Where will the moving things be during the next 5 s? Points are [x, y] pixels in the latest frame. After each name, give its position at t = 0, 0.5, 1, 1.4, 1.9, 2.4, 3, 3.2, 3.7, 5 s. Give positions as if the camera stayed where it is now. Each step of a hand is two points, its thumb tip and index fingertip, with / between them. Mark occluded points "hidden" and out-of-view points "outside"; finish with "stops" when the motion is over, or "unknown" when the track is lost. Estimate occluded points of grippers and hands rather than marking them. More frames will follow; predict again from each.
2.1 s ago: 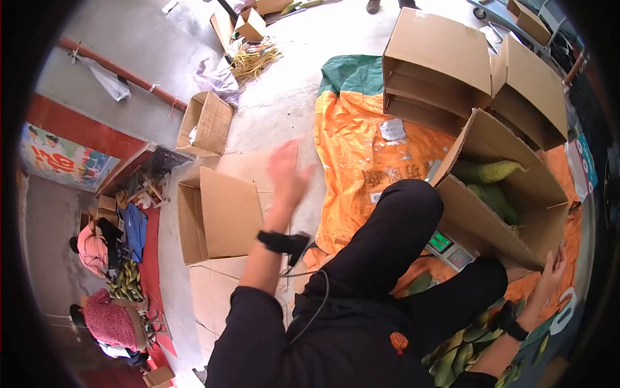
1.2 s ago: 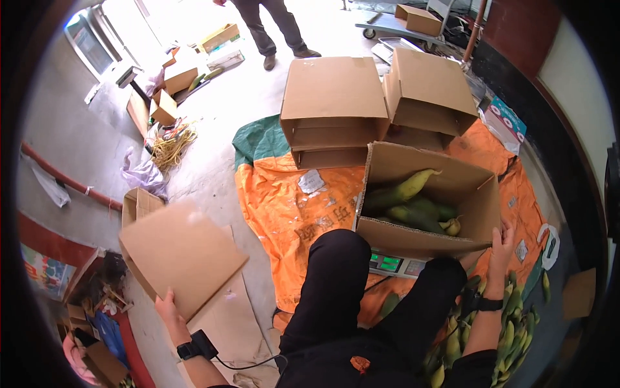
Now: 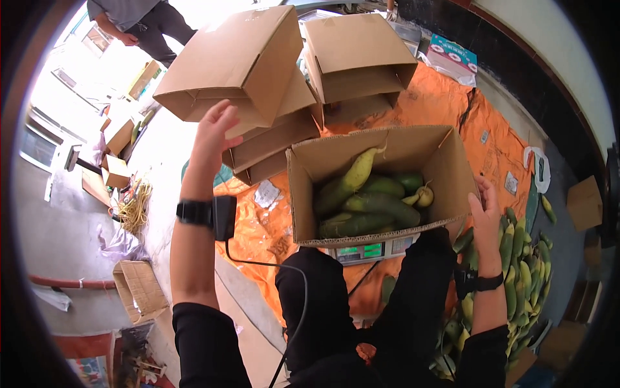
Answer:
empty cardboard box: [232, 68] [232, 68] [232, 68] [232, 68] [232, 68] [232, 68] [232, 68] [232, 68] [232, 56] [373, 187]
cardboard box full of radishes: [380, 186] [380, 188] [352, 183] [234, 248] [214, 352] [261, 358] stops
left hand: [231, 107]/[230, 103] [307, 194]/[290, 206] [263, 202]/[258, 206] [173, 290]/[177, 288] [174, 371]/[171, 370] outside [158, 326]/[157, 324] [153, 215]/[155, 207] [219, 73]/[221, 73] [326, 249]/[331, 237]
right hand: [473, 195]/[474, 178] [460, 176]/[469, 177] [443, 158]/[451, 157] [298, 209]/[312, 203] [256, 338]/[257, 336] [245, 344]/[253, 340] [385, 217]/[386, 213] [379, 233]/[380, 230] [371, 250]/[372, 248] [466, 257]/[464, 255]

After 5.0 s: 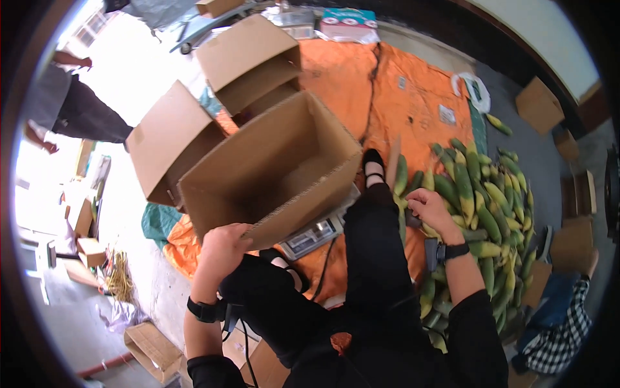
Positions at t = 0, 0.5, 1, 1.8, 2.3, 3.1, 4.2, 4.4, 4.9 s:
empty cardboard box: [271, 175] [289, 165] stops
green and yellow radish: hidden [458, 253] [458, 253] [472, 248] [455, 96] [265, 199] hidden hidden hidden
green and yellow radish: hidden [470, 294] [470, 294] [470, 294] [470, 294] [470, 294] [470, 294] [470, 294] [472, 271]
left hand: [251, 245]/[252, 232] [258, 232]/[260, 219] [254, 227]/[253, 206] [262, 228]/[261, 211] [255, 225]/[252, 209] [239, 174]/[247, 185] [274, 214]/[272, 199] [286, 220]/[281, 201] [289, 219]/[285, 205]
right hand: [409, 203]/[407, 202] [490, 223]/[491, 221] [433, 248]/[434, 240] [486, 232]/[484, 231] [531, 97]/[514, 85] [274, 185]/[272, 177] [445, 272]/[450, 266] [444, 274]/[445, 275] [495, 253]/[490, 255]

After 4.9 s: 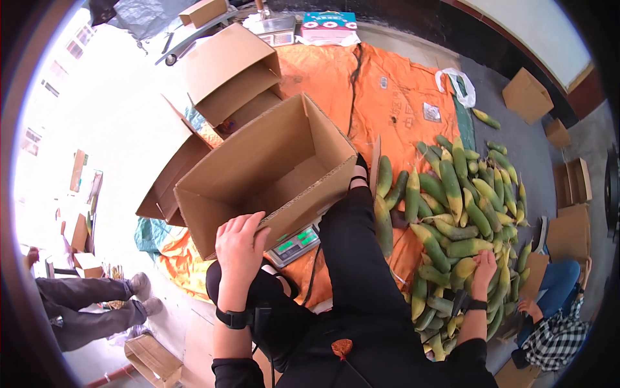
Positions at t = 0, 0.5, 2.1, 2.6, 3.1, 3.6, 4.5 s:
green and yellow radish: [463, 270] [449, 144] [291, 194] [291, 194] [291, 194] [291, 194] hidden
green and yellow radish: [413, 196] [413, 196] [413, 196] [413, 196] [413, 196] [403, 181] [355, 117]
left hand: [266, 228]/[261, 214] [268, 227]/[262, 217] [277, 229]/[268, 220] [267, 224]/[260, 214] [277, 229]/[267, 221] [274, 225]/[264, 217] [227, 213]/[226, 196]
right hand: [487, 250]/[482, 252] [568, 116]/[564, 120] [412, 240]/[414, 242] [395, 249]/[395, 252] [413, 213]/[419, 205] [405, 205]/[413, 206] [405, 155]/[379, 129]

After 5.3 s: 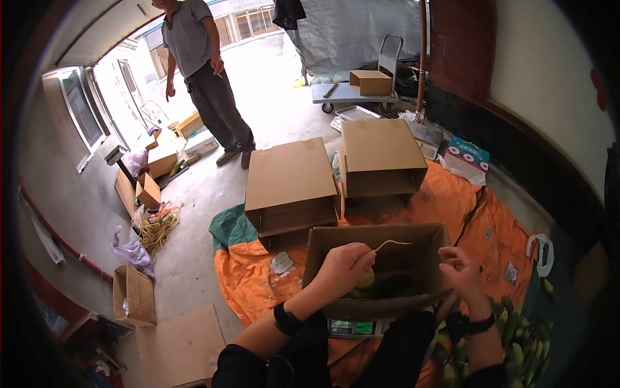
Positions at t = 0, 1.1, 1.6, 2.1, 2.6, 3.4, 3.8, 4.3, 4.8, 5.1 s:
green and yellow radish: [364, 279] [377, 270] stops
long green and yellow radish: [396, 382] [396, 382] [396, 382] hidden hidden [491, 254] [386, 261] [369, 278] [372, 283] [374, 285]
left hand: [371, 254]/[367, 264] [340, 279]/[344, 277] [331, 276]/[335, 276] [341, 289]/[345, 286] [348, 288]/[351, 283] [344, 274]/[342, 246] [346, 284]/[346, 251] [348, 277]/[348, 261] [342, 277]/[347, 264] [349, 292]/[353, 281]
right hand: [442, 268]/[443, 252] [417, 366]/[419, 364] [405, 378]/[404, 379] [395, 364]/[396, 364] [414, 376]/[415, 375] [531, 278]/[546, 257] [430, 254]/[437, 237] [445, 337]/[448, 335] outside [436, 384]/[438, 383]

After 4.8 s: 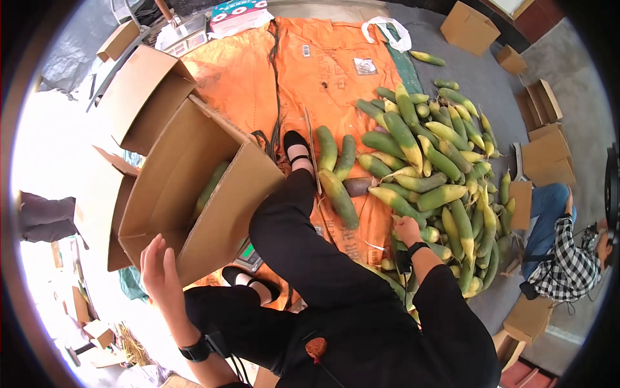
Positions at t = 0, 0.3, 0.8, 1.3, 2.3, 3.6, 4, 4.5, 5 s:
long green and yellow radish: [196, 222] [202, 220] [211, 217] [211, 217] hidden hidden hidden hidden hidden
green and yellow radish: [395, 203] [395, 203] [395, 203] [395, 203] [394, 197] [183, 176] [200, 219] stops
left hand: [167, 253]/[158, 237] [181, 260]/[172, 248] [193, 265]/[180, 253] [195, 261]/[182, 250] [197, 258]/[182, 247] [185, 264]/[177, 256] [185, 268]/[176, 259] [177, 267]/[172, 258] [175, 269]/[170, 261]
right hand: [396, 225]/[397, 225] [389, 211]/[390, 209] [369, 198]/[373, 189] [366, 212]/[366, 206] [412, 200]/[412, 195] [156, 147]/[162, 147] [194, 217]/[189, 205] [424, 222]/[424, 223] [421, 247]/[421, 238]

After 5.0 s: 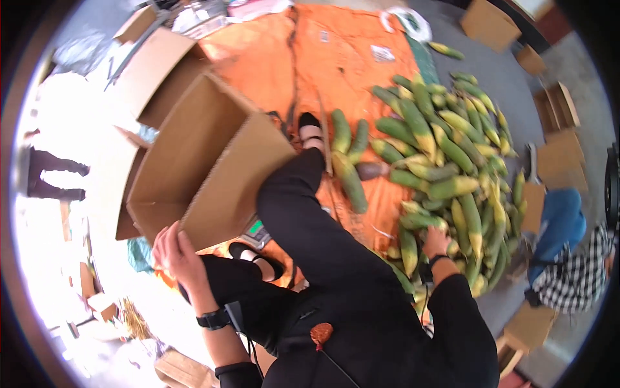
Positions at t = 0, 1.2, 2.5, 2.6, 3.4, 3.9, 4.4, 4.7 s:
green radish with long root: hidden [272, 103] [191, 194] [196, 191] [209, 182] stops
green radish with pale tip: hidden hidden [426, 225] [426, 225] hidden hidden [424, 169] [403, 49]
left hand: [181, 233]/[177, 226] [164, 226]/[151, 210] [169, 195]/[175, 193] [172, 195]/[176, 190] [196, 242]/[190, 230] [199, 239]/[190, 228] stops
right hand: [430, 239]/[430, 231] [292, 75]/[282, 68] [399, 241]/[400, 244] [398, 241]/[399, 244] [411, 227]/[406, 215] [416, 225]/[416, 217] [440, 166]/[453, 155] [465, 60]/[463, 45]

